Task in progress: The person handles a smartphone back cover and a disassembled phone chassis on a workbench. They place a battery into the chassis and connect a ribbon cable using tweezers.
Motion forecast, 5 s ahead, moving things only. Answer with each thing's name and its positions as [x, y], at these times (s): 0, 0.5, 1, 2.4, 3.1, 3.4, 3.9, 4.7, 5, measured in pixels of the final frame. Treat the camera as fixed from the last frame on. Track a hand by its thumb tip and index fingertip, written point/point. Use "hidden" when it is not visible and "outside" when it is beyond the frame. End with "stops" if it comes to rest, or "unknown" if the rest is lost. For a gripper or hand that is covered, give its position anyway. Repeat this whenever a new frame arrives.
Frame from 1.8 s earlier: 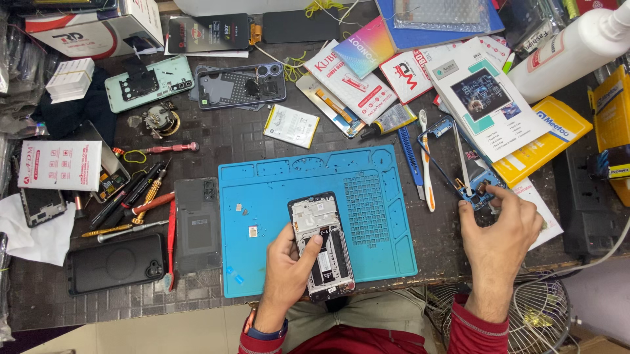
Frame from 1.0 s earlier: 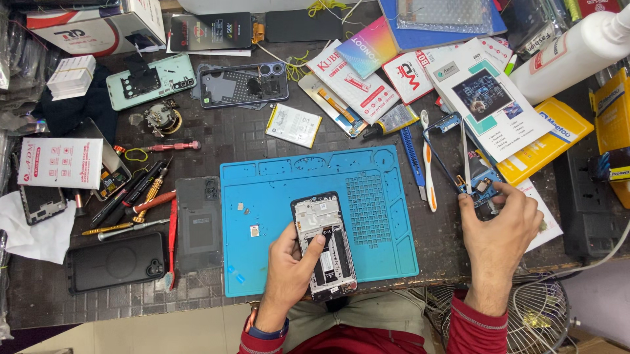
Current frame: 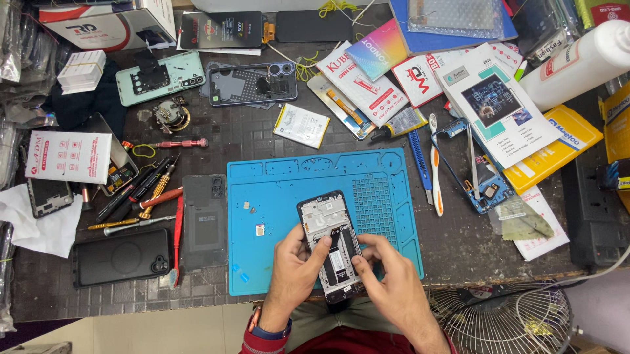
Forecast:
disassembled phone chassis: [332, 246] [342, 234] [343, 234] [337, 229] [335, 227] [327, 232] stops
left hand: [328, 237]/[330, 222] [323, 237]/[317, 211] [333, 245]/[319, 209] [336, 240]/[310, 202] [335, 237]/[308, 201] [324, 233]/[299, 201] [322, 230]/[296, 200] [322, 229]/[299, 202] [322, 231]/[301, 203]
right hand: [356, 260]/[360, 239] [366, 246]/[367, 228] [366, 243]/[368, 229] [358, 272]/[363, 225] [361, 270]/[365, 222] [356, 280]/[357, 257] [356, 274]/[355, 262] [361, 271]/[362, 259] [363, 273]/[365, 260]

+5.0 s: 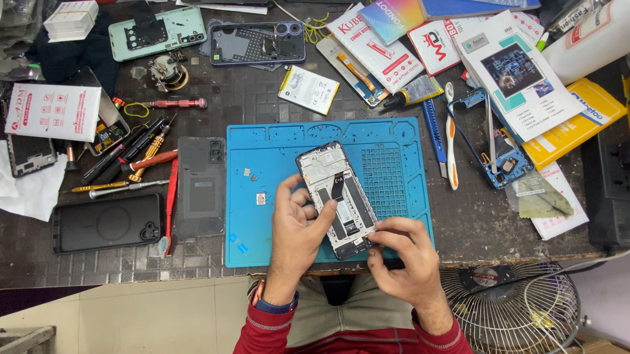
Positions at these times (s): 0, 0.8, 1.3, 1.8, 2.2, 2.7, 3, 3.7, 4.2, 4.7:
disassembled phone chassis: [338, 201] [374, 205] [368, 198] [364, 196] [364, 195] [365, 192] stops
dark blue phone back cover frame: [257, 43] [257, 43] [257, 43] [267, 36] [260, 39] [261, 37] [263, 34] [250, 20] [253, 26] [250, 30]
left hand: [332, 204]/[310, 175] [342, 222]/[346, 211] [300, 68]/[285, 24] [285, 68]/[271, 11] [263, 56]/[262, 10] [259, 64]/[259, 10] [259, 61]/[259, 5] [249, 47]/outside [253, 48]/[241, 0] unknown
right hand: [373, 248]/[377, 234] [363, 246]/[402, 187] [367, 237]/[396, 179] [364, 234]/[393, 177] [364, 235]/[394, 177] [363, 231]/[401, 178] [363, 231]/[401, 179] [364, 231]/[394, 184] [363, 230]/[402, 182] [365, 229]/[386, 187]

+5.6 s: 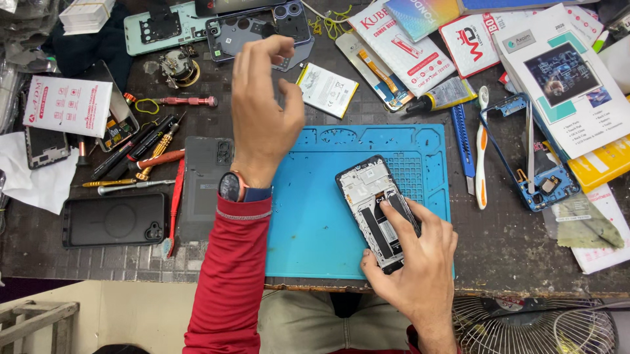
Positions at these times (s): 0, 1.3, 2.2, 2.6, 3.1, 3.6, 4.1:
white battery with yellow edges: [327, 90] [289, 48] [101, 35] [118, 33] [133, 39] [148, 37] [206, 57]
left hand: [289, 86]/[288, 47] [261, 59]/[282, 43] [93, 72]/[110, 31] [85, 73]/[120, 37] [102, 70]/[122, 34] [129, 66]/[148, 38] [186, 65]/[210, 46]

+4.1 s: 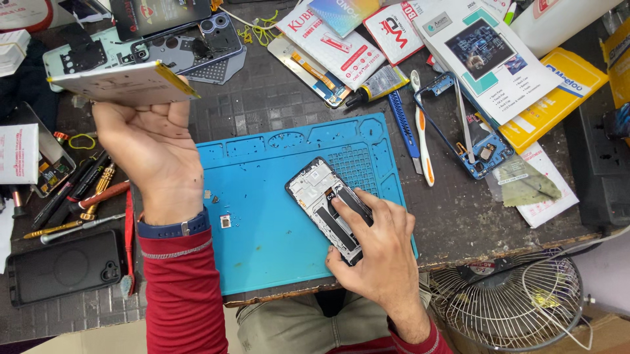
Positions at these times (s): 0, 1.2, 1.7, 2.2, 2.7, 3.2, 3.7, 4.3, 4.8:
disassembled phone chassis: [332, 211] [333, 212] [339, 216] [343, 224] [343, 224] [343, 224] [342, 219] stops
white battery with yellow edges: [126, 85] [320, 131] [323, 186] [383, 224] [402, 200] [355, 214] [357, 216] [352, 218] [345, 225]
left hand: [104, 96]/[129, 72] [285, 127]/[296, 119] [295, 139]/[305, 151] [372, 235]/[369, 237] [345, 210]/[354, 170] [326, 200]/[333, 163] [323, 195]/[340, 154] [325, 197]/[330, 150] [324, 198]/[329, 149]
right hand: [334, 251]/[339, 201] [335, 249]/[348, 200] [340, 252]/[366, 206] [406, 241]/[379, 219] [414, 220]/[406, 206] [373, 224]/[378, 193] [374, 223]/[375, 194] [372, 220]/[366, 194] [365, 222]/[357, 201]

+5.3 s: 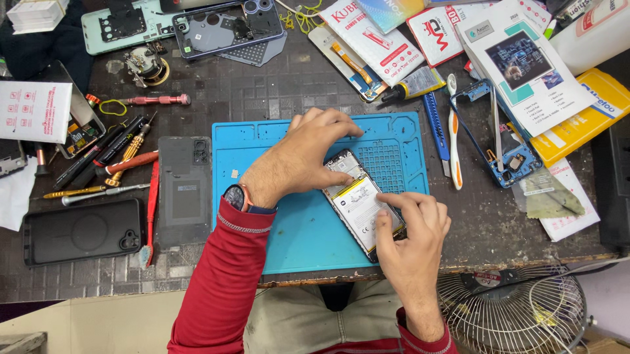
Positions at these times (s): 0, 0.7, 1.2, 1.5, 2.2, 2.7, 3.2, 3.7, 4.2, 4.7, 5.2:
disassembled phone chassis: [361, 206] [356, 204] [371, 213] [370, 218] [367, 214] [355, 203] stops
white battery with yellow edges: [366, 212] [360, 211] [372, 220] [371, 230] [356, 218] [345, 208] stops
left hand: [347, 183]/[358, 136] [358, 132]/[355, 119] [337, 107]/[338, 102] [255, 66]/[283, 60] [251, 59]/[254, 58] [250, 95]/[241, 64] [248, 92]/[236, 78] [252, 94]/[241, 83] [217, 84]/[217, 80] [218, 82]/[208, 64] [219, 71]/[192, 37]
right hand: [381, 215]/[382, 199] [343, 235]/[385, 182] [351, 228]/[395, 207] [380, 224]/[385, 209] [356, 271]/[381, 223] [363, 289]/[382, 232] [361, 288]/[379, 233] [360, 296]/[366, 241] [377, 269]/[350, 255] stops

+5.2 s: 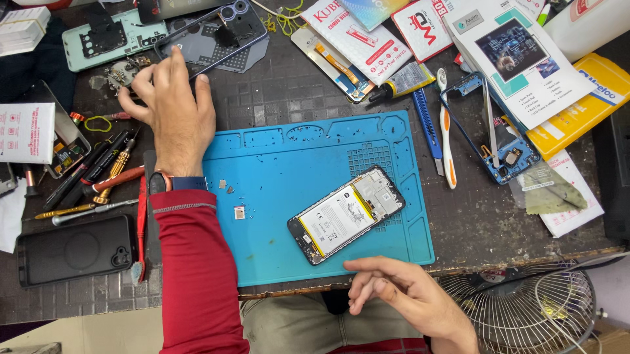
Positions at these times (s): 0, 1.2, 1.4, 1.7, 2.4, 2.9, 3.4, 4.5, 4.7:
dark blue phone back cover frame: [211, 37] [208, 27] [196, 17] [188, 16] [172, 13] [175, 14] [199, 14] [211, 16] [213, 14]
metal tweezers: [491, 125] [491, 125] [491, 125] [481, 112] [594, 95] [449, 162] [409, 164] [396, 168] [396, 168]
bright blue phone frame with components: [490, 128] [490, 128] [490, 128] [490, 128] [490, 128] [473, 122] [481, 131] stops
left hand: [205, 82]/[175, 50] [181, 70]/[184, 65] [172, 60]/[177, 59] [170, 57]/[173, 54] [165, 54]/[166, 46] [171, 54]/[171, 52] [181, 57]/[181, 57] [188, 59]/[190, 57] [189, 58]/[190, 57]
right hand: [376, 282]/[349, 267] [435, 148]/[449, 136] [446, 142]/[456, 136] [479, 140]/[495, 134] [581, 136]/[583, 131] [482, 156]/[471, 153] [425, 159]/[422, 156] [409, 168]/[408, 165] [408, 170]/[405, 165]

